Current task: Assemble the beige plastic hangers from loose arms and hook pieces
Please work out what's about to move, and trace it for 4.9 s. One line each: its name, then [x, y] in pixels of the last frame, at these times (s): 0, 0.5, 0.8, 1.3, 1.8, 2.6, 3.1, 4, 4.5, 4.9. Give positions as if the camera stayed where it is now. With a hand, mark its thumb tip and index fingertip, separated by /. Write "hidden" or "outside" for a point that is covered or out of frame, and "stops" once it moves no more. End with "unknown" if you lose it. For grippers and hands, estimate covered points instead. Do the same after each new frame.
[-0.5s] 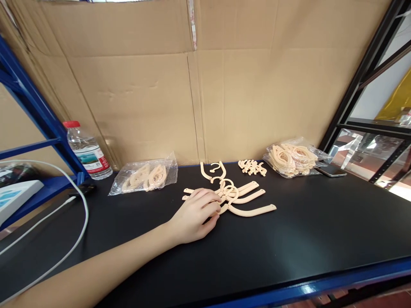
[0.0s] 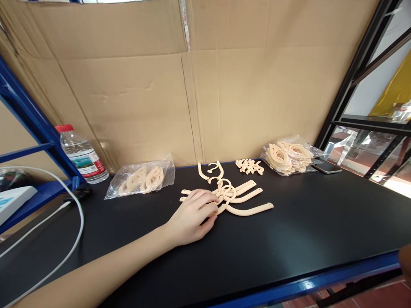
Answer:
beige plastic hanger hook: [213, 166] [213, 166] [213, 166] [209, 170] [209, 159] [230, 176] [234, 169] [221, 183] stops
beige plastic hanger arm: [201, 173] [201, 173] [201, 173] [201, 173] [201, 173] [200, 173] [188, 180] [196, 203] [194, 201] [191, 198]
left hand: [215, 212]/[218, 217] [214, 213]/[218, 216] [213, 214]/[216, 217] [212, 214]/[214, 218] [204, 198]/[208, 197] [201, 178]/[199, 174] [209, 187]/[205, 184] [216, 208]/[211, 208] [218, 208]/[212, 209] [216, 203]/[207, 206]

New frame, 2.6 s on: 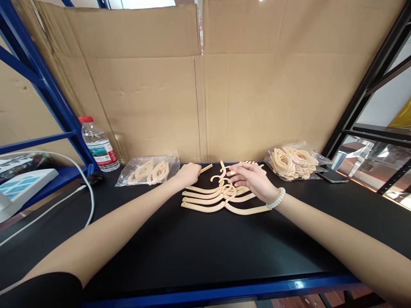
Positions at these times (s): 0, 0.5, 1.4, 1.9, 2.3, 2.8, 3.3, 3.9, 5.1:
beige plastic hanger hook: [230, 174] [234, 167] [220, 179] [220, 180] [220, 181] [210, 183] [205, 182] [209, 185] [213, 202]
beige plastic hanger arm: [203, 170] [191, 174] [196, 197] [195, 194] [192, 192] [192, 195] [189, 193] [192, 195] [193, 203]
beige plastic hanger arm: [223, 169] [223, 169] [223, 169] [223, 169] [223, 169] [223, 169] [221, 170] [227, 164] [235, 191]
left hand: [204, 175]/[202, 171] [209, 183]/[206, 180] [215, 203]/[210, 203] [217, 202]/[210, 203] [214, 199]/[207, 200] [218, 205]/[216, 202] [216, 202]/[213, 202] [218, 205]/[214, 203] [223, 214]/[223, 212]
right hand: [232, 168]/[230, 170] [226, 184]/[225, 179] [218, 199]/[219, 202] [214, 200]/[217, 201] [215, 194]/[214, 199] [228, 174]/[220, 169] [225, 173]/[222, 175] [233, 168]/[230, 162] [227, 205]/[226, 199]

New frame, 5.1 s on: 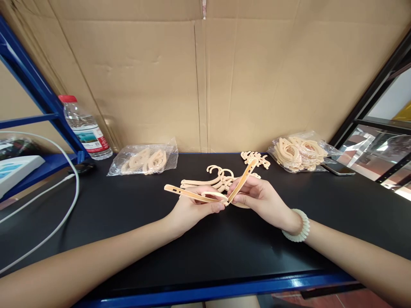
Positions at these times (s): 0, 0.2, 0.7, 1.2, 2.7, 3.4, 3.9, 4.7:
beige plastic hanger hook: [216, 195] [217, 194] [219, 193] [219, 197] [234, 183] [231, 180] [227, 176] [216, 157]
beige plastic hanger arm: [193, 195] [194, 195] [195, 195] [194, 196] [203, 202] [211, 201] [210, 201] [200, 171]
beige plastic hanger arm: [241, 182] [241, 181] [240, 180] [242, 182] [251, 206] [248, 202] [241, 198] [226, 173]
assembled beige plastic hanger: [224, 199] [224, 199] [224, 199] [224, 199] [224, 199] [224, 199] [225, 192] [214, 167]
stack of beige plastic hangers: [222, 181] [222, 181] [222, 181] [222, 181] [222, 181] [222, 181] [223, 183] [213, 163]
left hand: [226, 207]/[227, 205] [226, 206]/[227, 204] [226, 209]/[226, 205] [228, 208]/[227, 205] [200, 204]/[201, 208] [212, 207]/[220, 208] [222, 215]/[214, 182] [210, 176]/[207, 162]
right hand: [232, 198]/[231, 191] [232, 198]/[232, 191] [233, 196]/[230, 189] [231, 201]/[229, 195] [257, 213]/[263, 209] [260, 206]/[257, 205] [233, 205]/[234, 176] [217, 174]/[222, 159]

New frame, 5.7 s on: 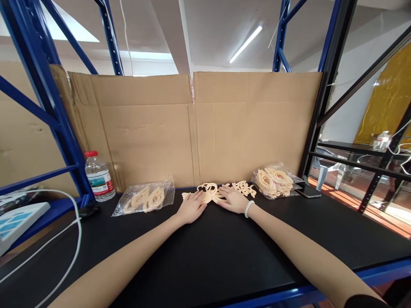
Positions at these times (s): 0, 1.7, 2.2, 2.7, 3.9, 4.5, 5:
beige plastic hanger hook: [211, 187] [211, 183] [211, 183] [211, 183] [211, 183] [209, 177] [209, 177]
small beige plastic clip piece: hidden hidden hidden hidden [243, 190] [247, 187] [248, 177]
left hand: [205, 203]/[206, 194] [201, 201]/[208, 199] [201, 201]/[208, 199] [201, 205]/[207, 202] [199, 205]/[201, 206] [199, 200]/[201, 200] [199, 201]/[200, 200]

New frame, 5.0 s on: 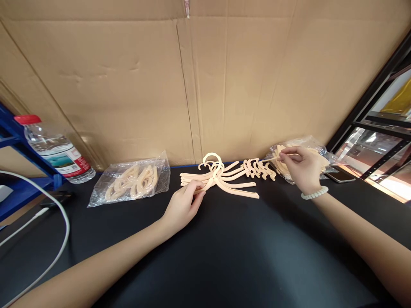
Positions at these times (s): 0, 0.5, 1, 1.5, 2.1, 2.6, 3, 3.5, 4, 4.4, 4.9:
beige plastic hanger hook: [215, 158] [213, 158] [212, 156] [209, 155] [209, 157] [210, 160] [210, 165] [208, 155] [205, 158] [209, 164] [209, 164]
small beige plastic clip piece: [272, 159] [257, 161] [250, 165] [269, 166] [264, 173] [261, 174] [260, 174] [265, 167] [267, 168] [262, 170] [262, 173]
right hand: [279, 153]/[281, 154] [265, 169]/[267, 164] [260, 179]/[258, 176] [260, 182]/[265, 180] [259, 182]/[265, 187] [254, 187]/[257, 189] [253, 188]/[258, 188] [255, 182]/[258, 183] [260, 180]/[261, 181] [258, 183]/[261, 184] [258, 183]/[260, 185]

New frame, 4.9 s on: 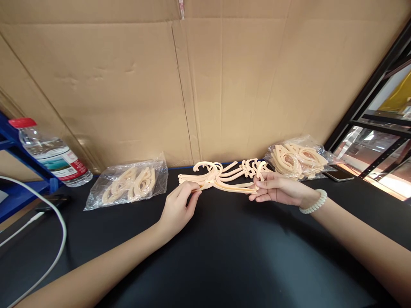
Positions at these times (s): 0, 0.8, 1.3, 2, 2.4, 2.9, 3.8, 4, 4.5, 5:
beige plastic hanger hook: [206, 165] [206, 165] [206, 161] [200, 153] [211, 174] [212, 198] [214, 194] stops
beige plastic hanger arm: [196, 189] [197, 188] [196, 188] [192, 188] [195, 208] [198, 221] [197, 216] stops
beige plastic hanger arm: [234, 189] [234, 188] [232, 188] [231, 188] [234, 203] [240, 214] [241, 211] stops
small beige plastic clip piece: [259, 173] [258, 172] [259, 168] [272, 168] [270, 198] [277, 208] [279, 208] [279, 206] [275, 202] [275, 202]
left hand: [198, 192]/[200, 193] [198, 192]/[201, 192] [198, 192]/[199, 191] [196, 190]/[197, 186] [193, 212]/[196, 211] [187, 223]/[190, 223] [186, 218]/[189, 215] [185, 217]/[189, 215] [181, 209]/[182, 208] [177, 207]/[181, 204]
right hand: [255, 184]/[258, 185] [253, 184]/[258, 187] [250, 184]/[256, 184] [265, 169]/[262, 169] [274, 201]/[274, 195] [277, 208]/[280, 207] [284, 206]/[288, 207] [284, 206]/[288, 206] [271, 180]/[272, 182] [275, 167]/[274, 171]

